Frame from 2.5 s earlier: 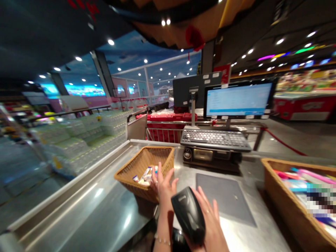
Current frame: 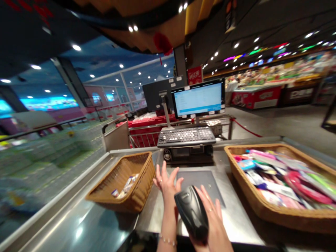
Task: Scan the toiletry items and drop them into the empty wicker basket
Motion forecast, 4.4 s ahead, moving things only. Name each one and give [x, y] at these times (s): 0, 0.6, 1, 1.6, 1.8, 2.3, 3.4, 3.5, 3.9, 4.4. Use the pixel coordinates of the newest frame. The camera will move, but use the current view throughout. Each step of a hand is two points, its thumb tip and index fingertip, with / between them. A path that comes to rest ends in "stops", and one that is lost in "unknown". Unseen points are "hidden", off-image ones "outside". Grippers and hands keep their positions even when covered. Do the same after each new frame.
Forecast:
black handheld barcode scanner: [192, 211] [200, 212] [208, 212] [224, 214] [230, 215] [238, 216] [270, 226] [271, 226] [290, 227] [303, 230]
left hand: [177, 177]/[178, 169] [185, 177]/[185, 168] [191, 176]/[192, 167] [205, 176]/[206, 167] [210, 177]/[211, 168] [219, 179]/[219, 170] [249, 184]/[248, 172] [252, 183]/[252, 173] [265, 183]/[264, 175] [287, 183]/[287, 173]
right hand: [192, 225]/[194, 193] [200, 227]/[202, 194] [211, 228]/[211, 194] [225, 227]/[228, 195] [229, 228]/[235, 196] [235, 228]/[243, 198] [266, 234]/[275, 205] [267, 234]/[278, 205] [281, 233]/[297, 207] [294, 232]/[314, 210]

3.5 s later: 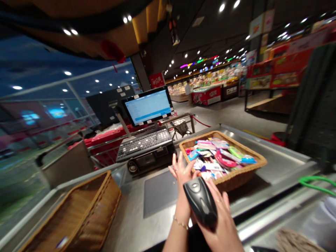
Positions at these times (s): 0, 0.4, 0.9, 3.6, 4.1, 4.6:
black handheld barcode scanner: [201, 202] [212, 197] [218, 194] [227, 197] [216, 198] [202, 202]
left hand: [195, 170]/[194, 162] [202, 167]/[202, 161] [214, 162]/[213, 154] unknown
right hand: [200, 210]/[203, 183] [209, 203]/[213, 179] [215, 199]/[222, 177] [225, 203]/[230, 182] [213, 205]/[219, 183] [200, 208]/[204, 185]

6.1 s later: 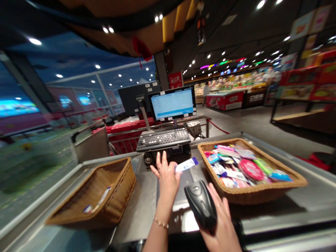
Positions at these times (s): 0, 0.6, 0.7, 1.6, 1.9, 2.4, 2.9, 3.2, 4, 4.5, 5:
black handheld barcode scanner: [201, 205] [191, 207] [189, 207] [169, 216] [163, 219] [157, 220] [151, 220] [147, 223] [137, 227] [133, 229] [127, 233]
slim white packet with purple end: [186, 165] [174, 167] [172, 167] [157, 170] [152, 171] [148, 173] [144, 173] [142, 174] [136, 176] [131, 178] [127, 180]
left hand: [178, 173]/[178, 168] [166, 175]/[166, 171] [164, 175]/[164, 171] [150, 178]/[150, 175] [146, 180]/[146, 178] [142, 182]/[142, 179] [137, 183]/[137, 180] [135, 184]/[135, 181] [129, 186]/[129, 183] [125, 187]/[124, 185] [120, 189]/[120, 187]
right hand: [204, 214]/[205, 188] [192, 216]/[195, 190] [189, 216]/[193, 190] [169, 224]/[170, 199] [163, 226]/[165, 199] [156, 230]/[159, 202] [152, 229]/[154, 201] [147, 230]/[148, 202] [138, 237]/[138, 209] [134, 241]/[132, 214] [128, 242]/[126, 216]

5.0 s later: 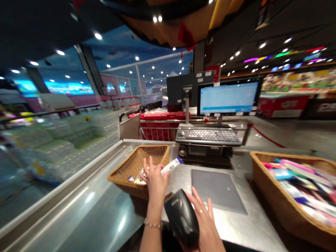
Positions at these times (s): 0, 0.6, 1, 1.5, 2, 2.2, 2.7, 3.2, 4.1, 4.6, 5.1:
black handheld barcode scanner: [182, 217] [177, 217] [175, 217] [173, 219] [169, 218] [169, 218] [169, 218] [169, 218] [179, 218] [186, 218] [195, 219]
slim white packet with purple end: [172, 165] [167, 166] [165, 167] [161, 167] [157, 167] [157, 168] [156, 168] [151, 172] [147, 172] stops
left hand: [165, 172]/[165, 170] [160, 173]/[160, 169] [158, 173]/[158, 170] [154, 174]/[154, 169] [150, 174]/[150, 171] [149, 174]/[149, 171] [147, 173]/[148, 173] [147, 174]/[151, 169] [166, 174]/[168, 166] [174, 175]/[176, 166] [184, 175]/[186, 167]
right hand: [182, 226]/[180, 201] [181, 217]/[174, 201] [180, 217]/[172, 200] [179, 216]/[170, 200] [176, 216]/[166, 205] [177, 216]/[166, 206] [178, 217]/[167, 206] [177, 217]/[167, 205] [183, 217]/[175, 204] [192, 218]/[184, 199] [200, 219]/[192, 201]

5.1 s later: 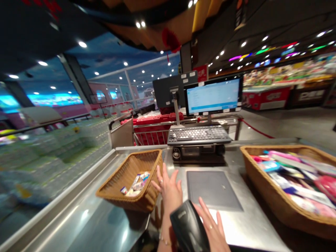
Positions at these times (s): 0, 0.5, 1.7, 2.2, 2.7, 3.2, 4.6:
black handheld barcode scanner: [189, 227] [199, 226] [226, 233] [241, 233] [265, 238] [283, 239] outside
left hand: [176, 180]/[178, 171] [186, 179]/[188, 170] [208, 180]/[208, 171] [219, 178]/[220, 169] [236, 178]/[237, 169] [253, 181]/[255, 171] [302, 194]/[310, 179]
right hand: [195, 225]/[185, 207] [205, 225]/[197, 203] [234, 237]/[229, 211] [246, 239]/[247, 213] [263, 245]/[276, 217] [276, 249]/[298, 221] outside

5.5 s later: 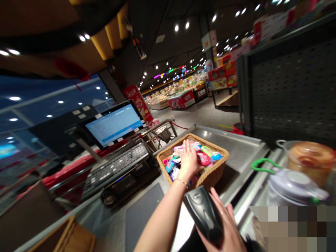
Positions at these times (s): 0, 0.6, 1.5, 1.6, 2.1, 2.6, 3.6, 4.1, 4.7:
black handheld barcode scanner: [203, 213] [208, 211] outside outside outside outside outside outside outside
round pink-red container: [203, 159] [203, 157] [144, 200] [137, 207] [117, 232] [103, 244] outside outside outside
left hand: [202, 166]/[194, 150] [203, 167]/[195, 148] [144, 211]/[134, 191] [137, 218]/[127, 197] [120, 245]/[102, 226] outside/[85, 238] outside outside outside
right hand: [203, 221]/[207, 195] [208, 218]/[213, 192] outside/[160, 230] outside/[150, 239] outside outside outside outside outside

